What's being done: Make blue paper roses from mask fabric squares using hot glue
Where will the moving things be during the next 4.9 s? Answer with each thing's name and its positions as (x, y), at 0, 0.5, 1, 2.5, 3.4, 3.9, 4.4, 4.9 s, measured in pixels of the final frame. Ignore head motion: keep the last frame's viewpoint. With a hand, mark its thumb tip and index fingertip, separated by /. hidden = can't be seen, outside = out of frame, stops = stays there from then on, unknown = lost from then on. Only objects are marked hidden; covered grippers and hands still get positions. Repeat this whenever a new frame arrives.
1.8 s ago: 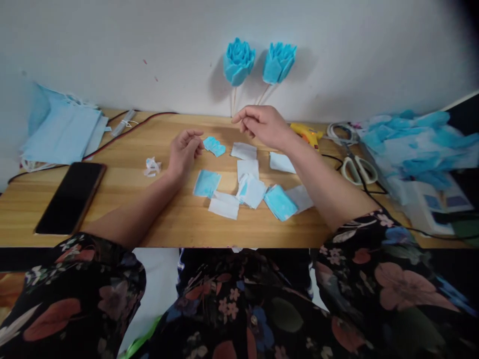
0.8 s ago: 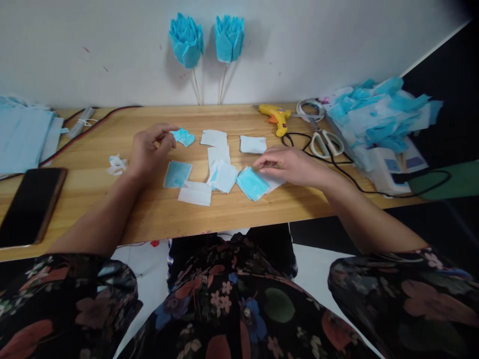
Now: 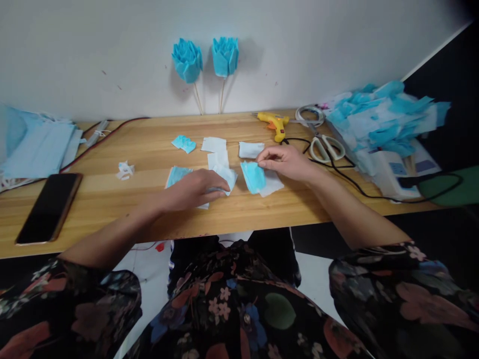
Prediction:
blue mask fabric square: (253, 177) (229, 157) (213, 155) (212, 148) (219, 158) (218, 160) (222, 160) (230, 175)
white mask fabric square: hidden hidden hidden hidden hidden (224, 153) (243, 142) (247, 139)
left hand: (225, 192)/(230, 193) (222, 157)/(213, 168) (213, 153)/(208, 165) (208, 148)/(209, 161) (214, 155)/(215, 165) (214, 158)/(211, 167) (211, 161)/(206, 169) (216, 165)/(213, 179)
right hand: (255, 165)/(258, 167) (232, 144)/(235, 148) (215, 167)/(210, 149) (223, 159)/(212, 145) (223, 161)/(210, 156) (227, 150)/(217, 153) (250, 126)/(244, 130) (257, 120)/(249, 125)

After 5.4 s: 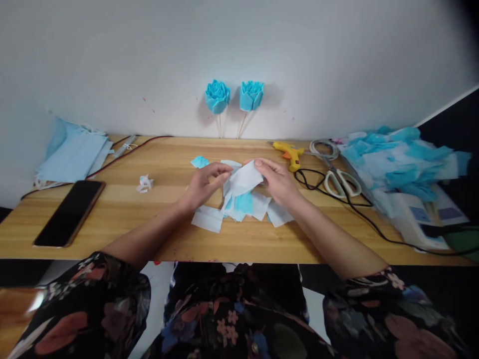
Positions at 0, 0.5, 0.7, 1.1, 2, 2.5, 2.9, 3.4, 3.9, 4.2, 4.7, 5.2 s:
white mask fabric square: (244, 178) (232, 160) (237, 165) (239, 146) (245, 151) (240, 143) (234, 151) (240, 156) stops
left hand: (231, 174)/(233, 173) (230, 158)/(222, 160) (236, 158)/(229, 159) (217, 145)/(219, 139) (233, 165)/(232, 170) (234, 156)/(228, 168) (230, 152)/(223, 160) (227, 149)/(224, 162) (228, 148)/(223, 163) (229, 152)/(225, 149) (227, 153)/(226, 157) (226, 153)/(226, 156)
right hand: (253, 161)/(245, 167) (250, 151)/(238, 149) (239, 153)/(232, 148) (240, 142)/(240, 145) (246, 149)/(245, 149) (242, 143)/(243, 141) (236, 151)/(235, 147) (246, 153)/(245, 158) (249, 150)/(250, 159) (247, 152)/(248, 160) stops

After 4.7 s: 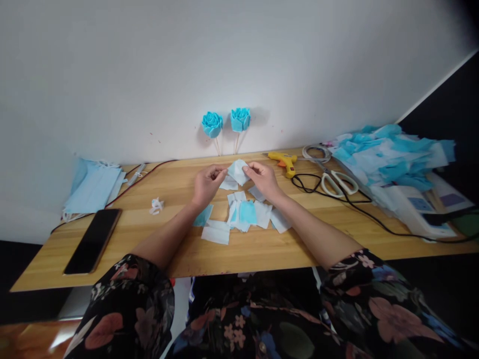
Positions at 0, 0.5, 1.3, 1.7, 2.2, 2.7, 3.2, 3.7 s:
left hand: (226, 170)/(226, 173) (226, 170)/(225, 173) (237, 185)/(249, 188) (230, 175)/(226, 166) (229, 169)/(224, 174) (225, 163)/(223, 177) (235, 174)/(226, 182) (231, 173)/(227, 181)

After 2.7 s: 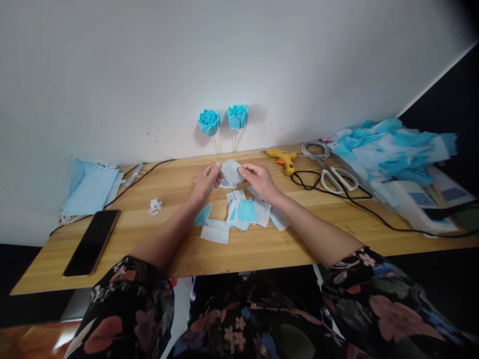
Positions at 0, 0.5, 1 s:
left hand: (223, 162)/(221, 175) (233, 172)/(225, 180) (229, 171)/(226, 179)

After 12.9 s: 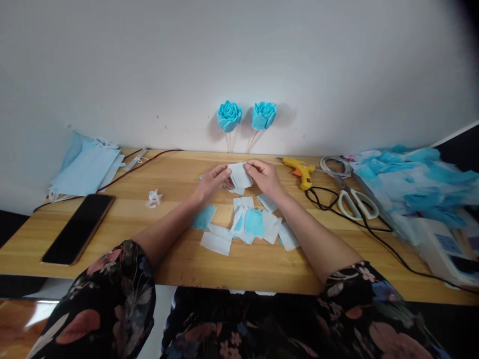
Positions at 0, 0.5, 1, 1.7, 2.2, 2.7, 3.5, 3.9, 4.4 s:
white mask fabric square: (239, 176) (238, 174) (249, 162) (248, 165) (241, 179) (249, 170) (254, 167) (254, 167) (242, 171)
left hand: (235, 168)/(236, 171) (232, 171)/(228, 180) (229, 174)/(231, 164) (217, 164)/(221, 157) (206, 169)/(207, 171) (207, 169)/(205, 172) (236, 191)/(244, 191) (233, 196)/(248, 197) (235, 171)/(236, 177)
right hand: (244, 165)/(243, 171) (250, 160)/(239, 161) (256, 154)/(257, 165) (257, 156)/(257, 166) (247, 168)/(248, 176) (256, 160)/(255, 165) (259, 156)/(257, 162) (261, 156)/(258, 162) (252, 160)/(251, 171)

